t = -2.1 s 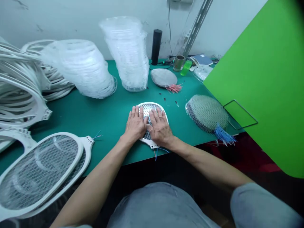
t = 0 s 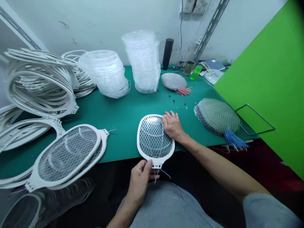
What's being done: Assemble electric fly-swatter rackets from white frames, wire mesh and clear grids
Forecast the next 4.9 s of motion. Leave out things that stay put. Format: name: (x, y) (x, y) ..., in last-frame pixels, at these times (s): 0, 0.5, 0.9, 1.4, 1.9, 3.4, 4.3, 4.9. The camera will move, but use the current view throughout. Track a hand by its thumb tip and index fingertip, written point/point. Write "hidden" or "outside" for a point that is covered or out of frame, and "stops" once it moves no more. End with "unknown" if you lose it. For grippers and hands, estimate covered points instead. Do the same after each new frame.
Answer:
white racket head with wire mesh: (155, 137) (147, 121) (145, 116) (147, 115) (149, 123) (161, 121) (163, 119) (159, 117)
left hand: (153, 159)/(155, 163) (144, 140)/(145, 143) (147, 133)/(148, 137) (147, 133)/(149, 138) (138, 127)/(141, 125) (154, 120)/(159, 115) (158, 119)/(160, 118) (152, 116)/(153, 112)
right hand: (162, 119)/(161, 117) (168, 133)/(169, 131) (153, 142)/(152, 145) (158, 147)/(155, 149) (161, 119)/(155, 113) (170, 117)/(165, 115) (175, 119)/(170, 117) (174, 115)/(169, 110)

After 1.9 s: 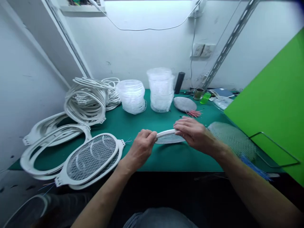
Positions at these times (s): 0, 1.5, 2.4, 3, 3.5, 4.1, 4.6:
white racket head with wire mesh: (168, 136) (178, 136) (180, 134) (176, 133) (181, 133) (184, 131) (186, 131)
left hand: (158, 139)/(160, 137) (173, 134)/(176, 131) (176, 134)/(177, 134) (170, 131)/(170, 128) (190, 132)/(191, 128) (193, 130)/(191, 129) (194, 128)/(193, 129)
right hand: (178, 134)/(174, 128) (186, 133)/(181, 132) (190, 136)/(185, 134) (190, 132)/(185, 127) (191, 131)/(187, 133) (193, 131)/(187, 128) (194, 128)/(189, 123)

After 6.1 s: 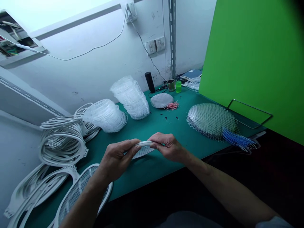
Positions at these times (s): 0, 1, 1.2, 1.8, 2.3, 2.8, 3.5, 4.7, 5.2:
white racket head with wire mesh: (142, 149) (141, 153) (142, 154) (143, 155) (146, 153) (144, 151) (147, 149) (151, 159) (152, 162)
left hand: (140, 150)/(143, 144) (139, 154)/(141, 147) (145, 155)/(143, 147) (147, 159)/(148, 158) (150, 156)/(151, 154) (148, 151)/(148, 141) (151, 144)/(153, 142) (147, 139)/(149, 138) (145, 150)/(148, 143)
right hand: (150, 147)/(145, 145) (153, 148)/(149, 147) (150, 148)/(150, 151) (153, 152)/(154, 157) (157, 149)/(155, 154) (152, 149)/(146, 149) (153, 143)/(148, 141) (159, 137)/(164, 143) (134, 128)/(129, 120)

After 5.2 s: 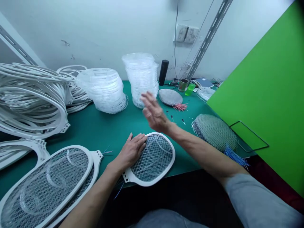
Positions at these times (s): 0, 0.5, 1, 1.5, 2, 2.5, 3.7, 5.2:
white racket head with wire mesh: (151, 159) (151, 161) (151, 156) (153, 158) (152, 159) (152, 158) outside outside
left hand: (146, 144)/(149, 137) (145, 145)/(148, 138) (157, 142)/(158, 133) (155, 141)/(155, 132) (143, 146)/(143, 138) (132, 199)/(127, 192) outside outside
right hand: (144, 116)/(139, 105) (136, 123)/(132, 116) (161, 120)/(159, 109) (158, 125)/(157, 115) (145, 120)/(146, 112) (147, 122)/(145, 125) (122, 221)/(119, 224) outside

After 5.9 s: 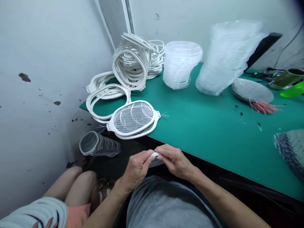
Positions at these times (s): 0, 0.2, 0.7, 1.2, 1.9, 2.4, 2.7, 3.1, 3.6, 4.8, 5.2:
white racket head with wire mesh: (155, 160) (155, 160) (158, 160) (153, 162) (153, 152) (185, 141) (211, 142) (215, 146) (216, 150) (199, 127) (218, 122)
left hand: (154, 158)/(157, 156) (154, 158)/(156, 153) (156, 158)/(160, 157) (148, 158)/(153, 157) (136, 144)/(137, 138) (157, 110)/(156, 119) (189, 116)/(191, 120) (195, 121)/(201, 126) (211, 130)/(212, 132) (191, 98)/(186, 104) (207, 91)/(203, 92)
right hand: (159, 158)/(154, 159) (160, 156)/(155, 157) (161, 156)/(158, 160) (159, 156)/(155, 158) (175, 149)/(169, 141) (224, 132)/(214, 135) (251, 126)/(242, 134) (249, 133)/(244, 140) (240, 139)/(231, 138) (221, 115)/(215, 125) (223, 117)/(219, 119)

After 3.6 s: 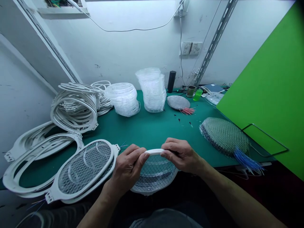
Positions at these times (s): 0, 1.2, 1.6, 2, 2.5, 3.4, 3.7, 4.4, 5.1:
white racket head with wire mesh: (153, 171) (153, 147) (162, 138) (168, 138) (165, 138) (159, 132) (159, 132) (159, 135) (159, 140)
left hand: (146, 155)/(150, 155) (139, 126)/(138, 131) (142, 121)/(143, 120) (153, 132)/(147, 119) (152, 131)/(145, 120) (150, 127)/(144, 121) (155, 131)/(147, 122) (154, 132)/(144, 124) (152, 138)/(149, 137)
right hand: (162, 155)/(161, 155) (161, 133)/(163, 140) (166, 132)/(165, 134) (165, 134)/(165, 138) (165, 133)/(166, 138) (172, 143)/(166, 138) (167, 140)/(161, 140) (169, 145)/(162, 141) (172, 154)/(164, 144)

